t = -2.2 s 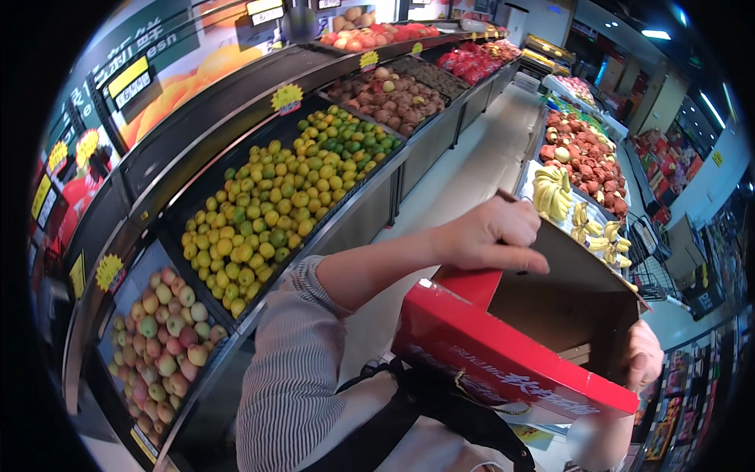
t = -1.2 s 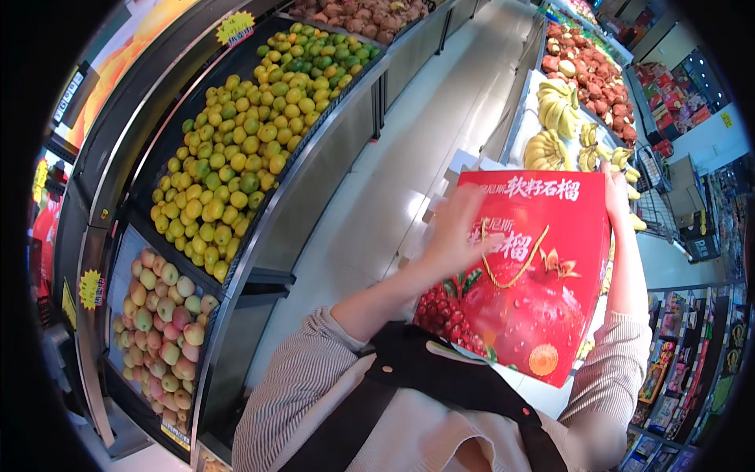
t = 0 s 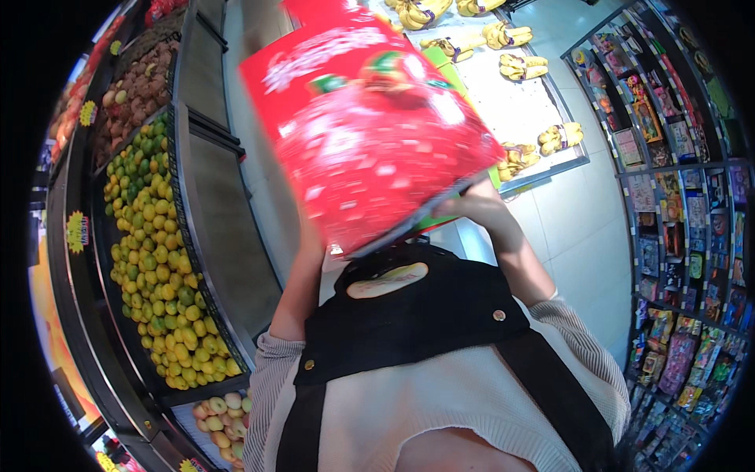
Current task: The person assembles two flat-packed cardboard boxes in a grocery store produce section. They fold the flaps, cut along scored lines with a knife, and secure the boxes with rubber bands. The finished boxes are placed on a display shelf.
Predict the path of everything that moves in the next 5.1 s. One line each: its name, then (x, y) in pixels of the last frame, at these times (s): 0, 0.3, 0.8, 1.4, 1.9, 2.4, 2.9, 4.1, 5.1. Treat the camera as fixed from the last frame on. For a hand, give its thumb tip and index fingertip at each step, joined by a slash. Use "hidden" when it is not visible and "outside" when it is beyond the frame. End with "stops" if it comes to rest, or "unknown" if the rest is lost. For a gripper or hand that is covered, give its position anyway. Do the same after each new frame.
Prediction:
red pomegranate cardboard box: (366, 136) (350, 108) (341, 112) (347, 103) (353, 97) (347, 102) (357, 89) (317, 97) (396, 138)
left hand: (303, 176)/(295, 155) (260, 168)/(305, 144) (277, 196)/(328, 178) (383, 178)/(380, 115) (396, 168)/(387, 104) (390, 184)/(393, 116) (350, 149)/(341, 102) (165, 141)/(167, 91) (402, 180)/(405, 144)
right hand: (433, 212)/(432, 149) (343, 86)/(353, 1) (368, 82)/(359, 34) (385, 87)/(367, 61) (390, 60)/(368, 13) (383, 80)/(297, 28) (396, 61)/(320, 4) outside (486, 218)/(532, 209)

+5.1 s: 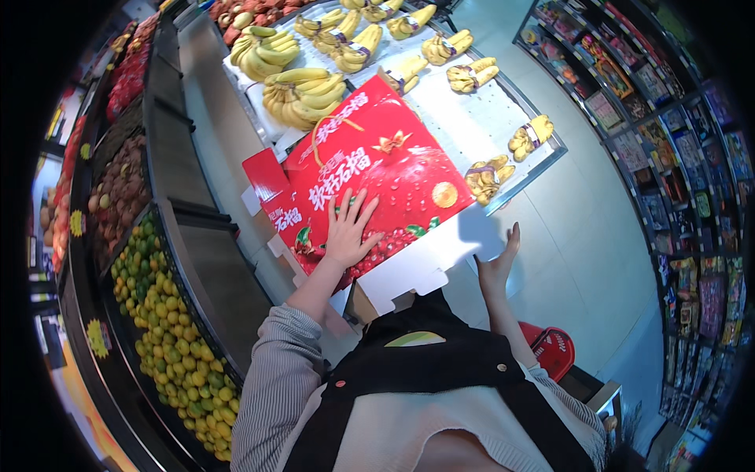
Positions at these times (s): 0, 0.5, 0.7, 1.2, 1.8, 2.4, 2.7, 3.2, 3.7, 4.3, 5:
red pomegranate cardboard box: (366, 195) (372, 197) (377, 202) (378, 205) (372, 198) (366, 209) (363, 208) (367, 211) (362, 209) (360, 209) (358, 233)
flattened green cardboard box: (382, 279) (382, 279) (382, 279) (382, 279) (382, 279) (382, 279) (382, 279) (291, 134) (301, 122) (401, 106) (412, 140)
left hand: (383, 235)/(376, 199) (353, 224)/(331, 187) (341, 228)/(328, 193) (350, 236)/(338, 202) (367, 233)/(355, 197) (333, 240)/(298, 227) (320, 229)/(292, 220) (261, 166)/(270, 186) (270, 190)/(238, 199) (283, 245)/(268, 252) (287, 281)/(294, 281)
right hand: (474, 247)/(518, 224) (421, 283)/(426, 252) (408, 274)/(417, 244) (454, 265)/(450, 258) (443, 185)/(436, 179) (456, 193)/(450, 182) (460, 186)/(457, 179) (466, 190)/(462, 180) (455, 187)/(453, 181) (431, 177)/(440, 157) (432, 205)/(424, 198)

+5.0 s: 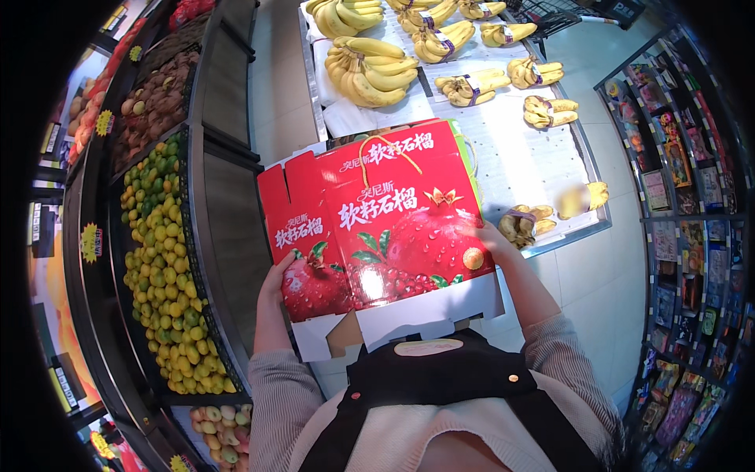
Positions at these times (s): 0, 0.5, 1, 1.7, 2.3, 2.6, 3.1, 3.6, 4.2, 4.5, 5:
red pomegranate cardboard box: (377, 230) (377, 229) (341, 238) (326, 277) (331, 292) (343, 277) (348, 250) (331, 314) (297, 376) stops
flattened green cardboard box: (467, 165) (460, 170) (281, 162) hidden hidden hidden hidden hidden hidden hidden hidden
left hand: (291, 251)/(299, 252) (293, 243)/(303, 247) (295, 249)/(301, 243) (295, 259)/(282, 264) (310, 288)/(295, 288) (317, 280)/(304, 279) (308, 246)/(304, 247) (318, 236)/(289, 237) (412, 427)/(409, 426) (373, 443)/(364, 446) outside
right hand: (460, 230)/(455, 218) (462, 222)/(457, 220) (472, 217)/(467, 208) (471, 194)/(482, 181) (472, 185)/(467, 182) (473, 187)/(467, 183) (466, 190)/(458, 188) (441, 176)/(447, 141) (293, 338)/(305, 326) (293, 415)/(296, 408) outside

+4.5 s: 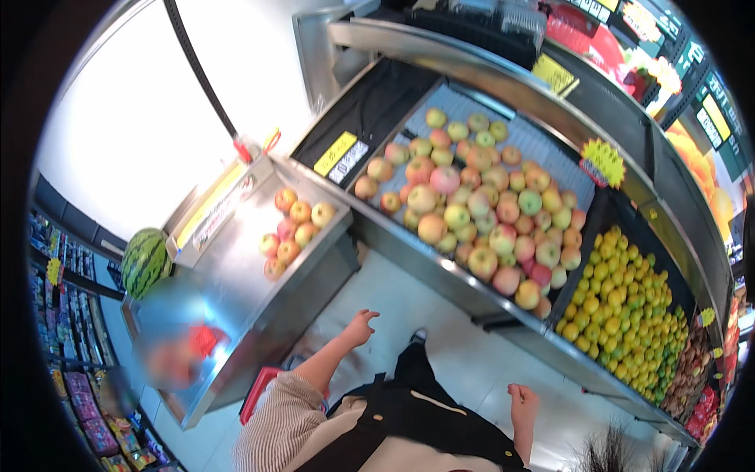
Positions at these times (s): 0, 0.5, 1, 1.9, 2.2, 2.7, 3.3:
clear plastic bag: hidden (302, 107) (304, 120) (289, 71) (306, 60) (526, 187) (592, 368)
left hand: (368, 332)/(370, 314) (321, 168)/(322, 168) (326, 120)/(328, 119) (259, 28)/(254, 26) (310, 40)/(309, 32) (519, 288)/(548, 278) (571, 307)/(575, 302)
right hand: (513, 387)/(509, 388) (469, 257)/(467, 257) (444, 241)/(443, 245) (442, 245)/(442, 245) (443, 264)/(442, 259) (556, 284)/(551, 265) (597, 450)/(600, 441)

